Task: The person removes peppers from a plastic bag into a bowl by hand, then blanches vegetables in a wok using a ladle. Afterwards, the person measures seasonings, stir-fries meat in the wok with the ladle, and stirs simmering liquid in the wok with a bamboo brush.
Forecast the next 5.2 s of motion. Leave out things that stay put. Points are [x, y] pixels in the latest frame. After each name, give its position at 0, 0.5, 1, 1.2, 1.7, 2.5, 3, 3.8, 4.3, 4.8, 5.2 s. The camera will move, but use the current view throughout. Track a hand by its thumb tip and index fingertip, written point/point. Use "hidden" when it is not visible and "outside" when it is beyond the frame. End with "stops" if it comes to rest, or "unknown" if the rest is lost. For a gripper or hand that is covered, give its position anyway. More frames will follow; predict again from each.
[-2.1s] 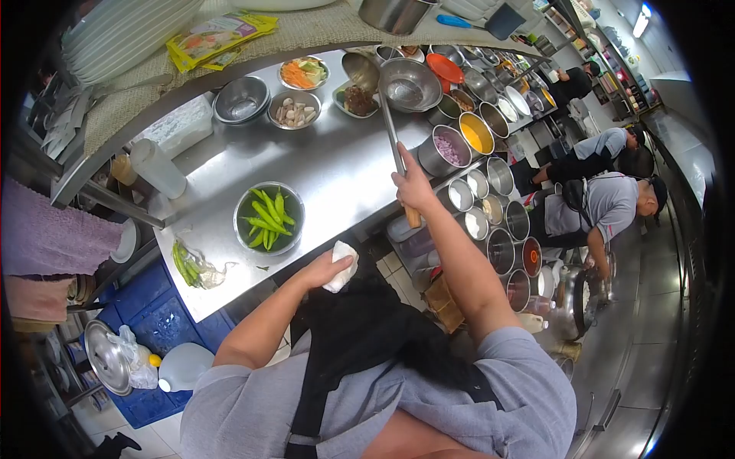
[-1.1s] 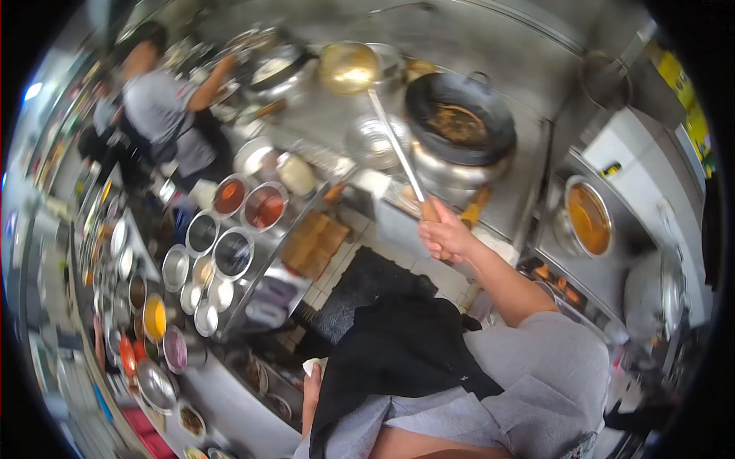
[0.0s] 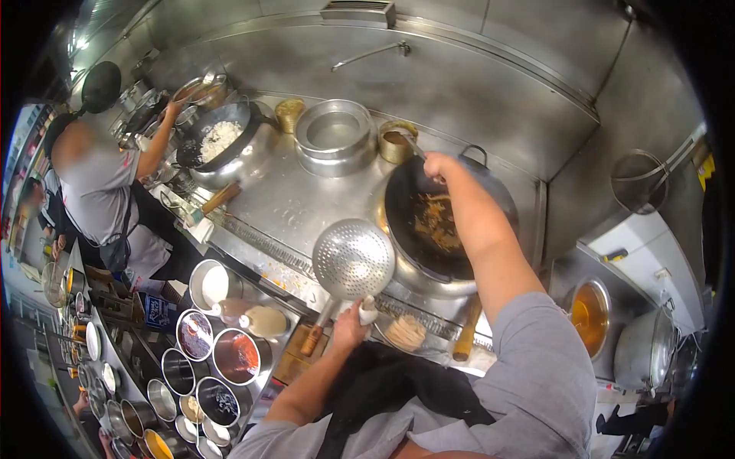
long steel ladle with wooden grip: [415, 148] [386, 131] [323, 138] [346, 137] [498, 229] [497, 234] [339, 139] [472, 165] [499, 245] [477, 266] [479, 264]
perforated steel skimmer: [353, 260] [353, 260] [353, 260] [353, 260] [353, 260] [353, 260] [348, 256] [405, 172] [451, 212] [336, 220] [350, 264]
left hand: [371, 324]/[361, 300] [318, 369]/[318, 364] [302, 395]/[302, 395] [311, 382]/[310, 382] [463, 292]/[466, 285] [321, 338]/[313, 328] [327, 334]/[325, 331] [397, 248]/[393, 248] [446, 272]/[444, 271] [342, 324]/[338, 310] [337, 337]/[327, 317]
right hand: [433, 170]/[423, 152] [398, 195]/[403, 163] [324, 140]/[327, 144] [359, 147]/[353, 149] [507, 257]/[504, 248] [488, 301]/[500, 266] [328, 165]/[334, 155] [487, 197]/[483, 197] [487, 313]/[497, 284] [496, 316]/[488, 288] [470, 334]/[484, 301]

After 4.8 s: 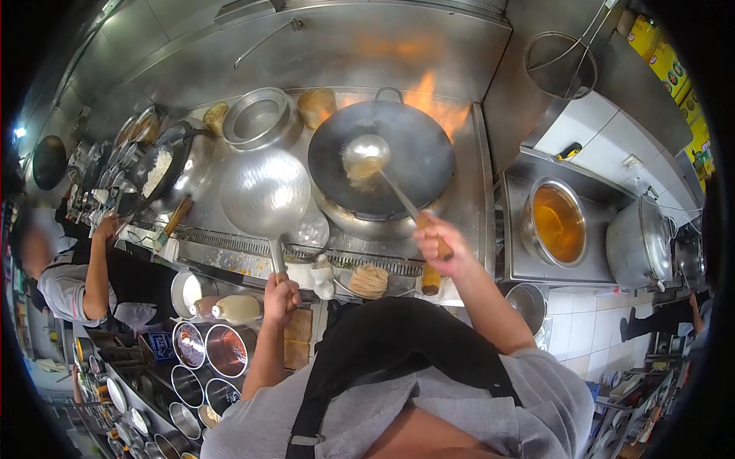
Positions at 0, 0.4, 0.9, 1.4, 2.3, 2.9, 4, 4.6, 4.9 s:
long steel ladle with wooden grip: [395, 190] [400, 188] [307, 166] [313, 145] [330, 122] [329, 120] [283, 157] [296, 174] [300, 168]
perforated steel skimmer: [265, 194] [297, 232] [299, 225] stops
bamboo wok brush: [432, 277] [432, 277] [432, 255] [438, 158] [373, 163] [377, 165] [399, 156] [398, 138] [431, 174]
left hand: [292, 284]/[286, 273] [301, 302]/[288, 286] [251, 158]/[254, 157] [271, 101]/[269, 107] [316, 52]/[316, 60] [324, 50]/[321, 59] [217, 170]/[223, 182] [207, 183]/[218, 192] [203, 179]/[216, 186]
right hand: [427, 233]/[419, 210] [414, 260]/[422, 225] [424, 273]/[436, 256] [438, 184]/[445, 166] [394, 182]/[391, 173] [393, 178]/[391, 167] [418, 193]/[409, 160] [402, 186]/[417, 152] [438, 222]/[447, 183]

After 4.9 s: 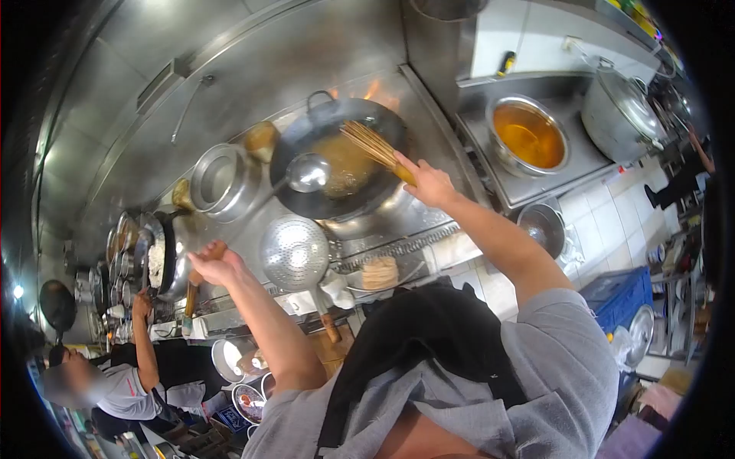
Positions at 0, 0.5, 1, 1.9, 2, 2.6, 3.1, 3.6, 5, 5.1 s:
long steel ladle with wooden grip: [264, 204] [479, 103] [470, 209] [436, 205] stops
white cloth: [336, 288] [336, 288] [336, 288] [333, 282] [337, 279] [261, 330] [342, 225] [287, 220] [281, 214] [281, 214]
bamboo wok brush: [378, 150] [522, 165] [527, 228] [307, 187] [338, 194] [341, 199] [306, 187] [316, 168] [350, 173] [342, 152]
black two-handled wok: [339, 158] [339, 158] [339, 158] [339, 158] [339, 158] [339, 158] [335, 160] [331, 162] [325, 163] [325, 163]
left hand: [187, 255]/[201, 255] [502, 70]/[490, 38] [488, 269]/[499, 266] [341, 294]/[316, 284] [344, 292]/[320, 280] [253, 330]/[260, 318] [337, 213]/[331, 214] [295, 216]/[277, 220] [289, 211]/[271, 216] [288, 213]/[271, 217]
right hand: [409, 189]/[398, 151] [523, 218]/[534, 182] [528, 261]/[536, 235] [317, 185]/[320, 178] [356, 189]/[351, 180] [358, 189]/[348, 183] [322, 187]/[318, 176] [329, 172]/[334, 163] [362, 166]/[360, 156] [346, 148]/[347, 140]

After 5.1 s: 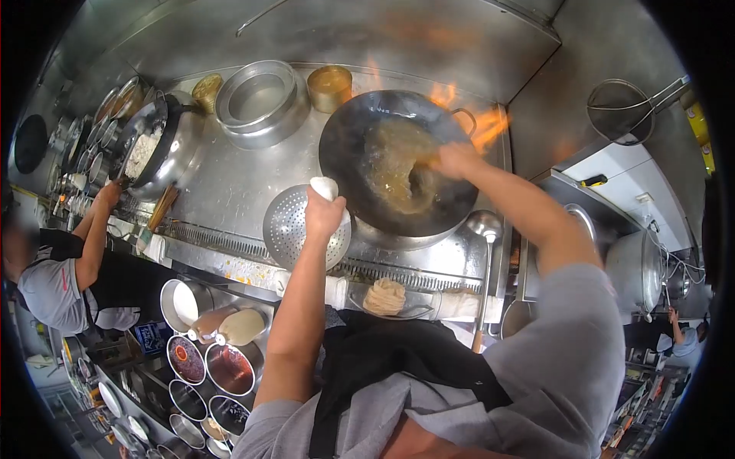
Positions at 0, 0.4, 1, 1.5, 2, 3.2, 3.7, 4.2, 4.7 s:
white cloth: [325, 190] [322, 191] [272, 292] [272, 290] [321, 186] [324, 191] [325, 192] [329, 194] [331, 195]
bamboo wok brush: [426, 166] [424, 191] [415, 201] [431, 200] [439, 203] [436, 197] [426, 196] [397, 120] [460, 170]
left hand: [339, 199]/[313, 188] [335, 193]/[320, 186] [268, 286]/[274, 277] [271, 286]/[276, 277] [338, 184]/[315, 179] [346, 193]/[321, 184] [341, 199]/[317, 188] [347, 202]/[317, 192] [346, 203]/[321, 194]
right hand: [435, 167]/[437, 157] [445, 195]/[448, 185] [430, 203]/[432, 197] [450, 206]/[452, 194] [459, 211]/[456, 197] [461, 210]/[457, 194] [449, 214]/[446, 195] [406, 146]/[415, 132] [472, 173]/[474, 166]

